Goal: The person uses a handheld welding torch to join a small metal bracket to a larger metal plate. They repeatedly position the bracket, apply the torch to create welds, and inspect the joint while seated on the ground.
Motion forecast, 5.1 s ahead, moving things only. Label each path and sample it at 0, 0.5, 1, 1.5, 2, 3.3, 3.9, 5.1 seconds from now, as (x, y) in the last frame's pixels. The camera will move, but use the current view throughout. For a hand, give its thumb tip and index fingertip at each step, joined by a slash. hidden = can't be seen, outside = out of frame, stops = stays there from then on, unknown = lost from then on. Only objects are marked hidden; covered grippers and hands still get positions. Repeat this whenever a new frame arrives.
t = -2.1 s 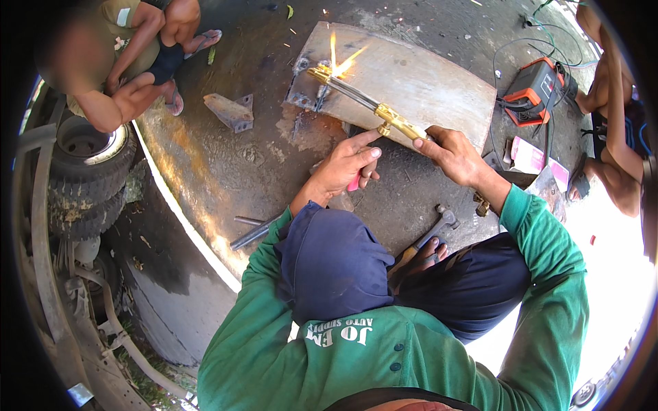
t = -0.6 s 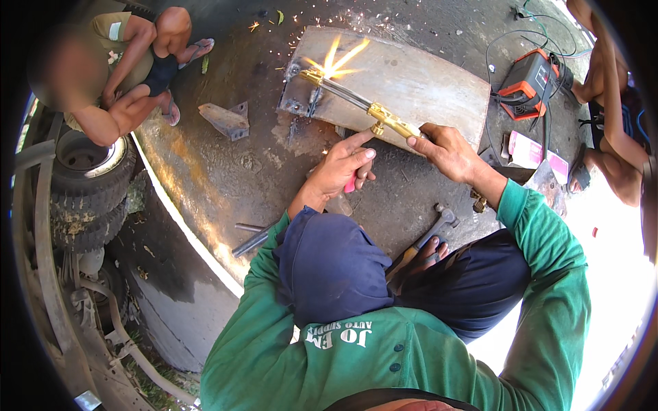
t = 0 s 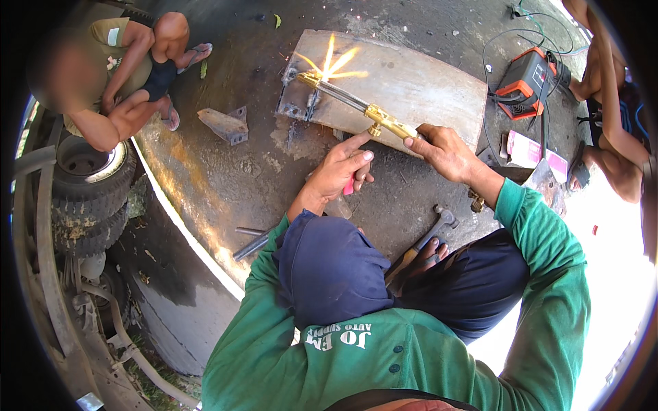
brass gas torch: (383, 119) (383, 117) (382, 117) (384, 116) (382, 117) (389, 104) (453, 48) (441, 54)
small rusty metal bracket: (225, 125) (225, 125) (225, 125) (225, 125) (225, 125) (225, 125) (225, 125) (265, 89)
left hand: (370, 153)/(376, 133) (371, 152)/(377, 133) (371, 153)/(376, 132) (372, 152)/(378, 132) (372, 152)/(377, 133) (360, 156)/(370, 139) (201, 133)/(197, 133) (237, 68)/(241, 60)
right hand: (406, 141)/(418, 143) (405, 141)/(418, 143) (406, 140)/(418, 143) (407, 135)/(420, 144) (406, 139)/(417, 142) (412, 131)/(424, 136) (454, 94)/(459, 88) (442, 100)/(452, 98)

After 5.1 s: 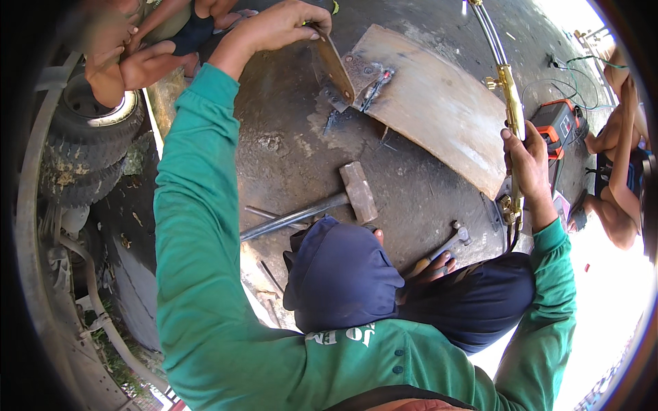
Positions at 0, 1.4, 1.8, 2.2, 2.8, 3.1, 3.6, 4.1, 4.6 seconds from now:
brass gas torch: (509, 90) (506, 94) (504, 93) (501, 92) (497, 89) (492, 88) (489, 89) (490, 95) (481, 84)
small rusty metal bracket: (334, 68) (357, 63) (355, 63) (357, 64) stops
small pink and yellow lighter: hidden hidden hidden hidden hidden (341, 19) (341, 19) (279, 23) hidden
left hand: (314, 37)/(321, 30) (351, 29)/(357, 25) (342, 31)/(351, 26) (344, 34)/(352, 29) (339, 29)/(345, 26) (342, 31)/(349, 26) (342, 31)/(350, 26) (309, 22)/(303, 15) (344, 49)/(305, 29)
right hand: (502, 130)/(506, 130) (499, 134)/(503, 133) (498, 133)/(502, 132) (494, 133)/(499, 131) (491, 133)/(498, 131) (488, 131)/(495, 129) (486, 132)/(493, 128) (485, 125)/(491, 128) (480, 119)/(485, 130)

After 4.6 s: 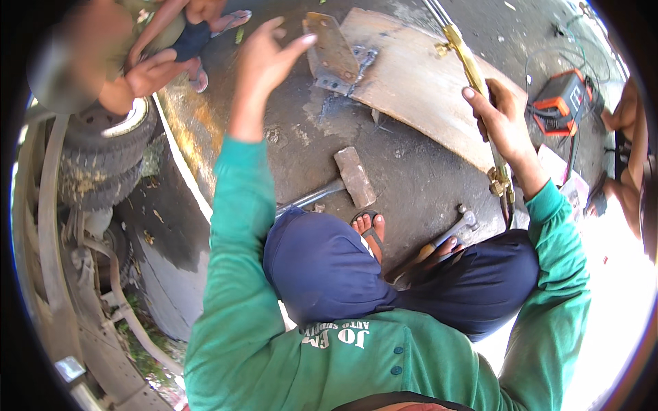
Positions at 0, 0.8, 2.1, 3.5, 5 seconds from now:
brass gas torch: (462, 51) (456, 60) (476, 101) (422, 110) (366, 119)
left hand: (313, 38)/(277, 25) (335, 24)/(306, 20) (395, 269)/(391, 249) (345, 199)/(344, 202) (329, 180)/(332, 149)
right hand: (464, 89)/(477, 102) (462, 98)/(475, 111) (453, 142)/(462, 137) (443, 146)/(394, 145) (374, 143)/(340, 145)

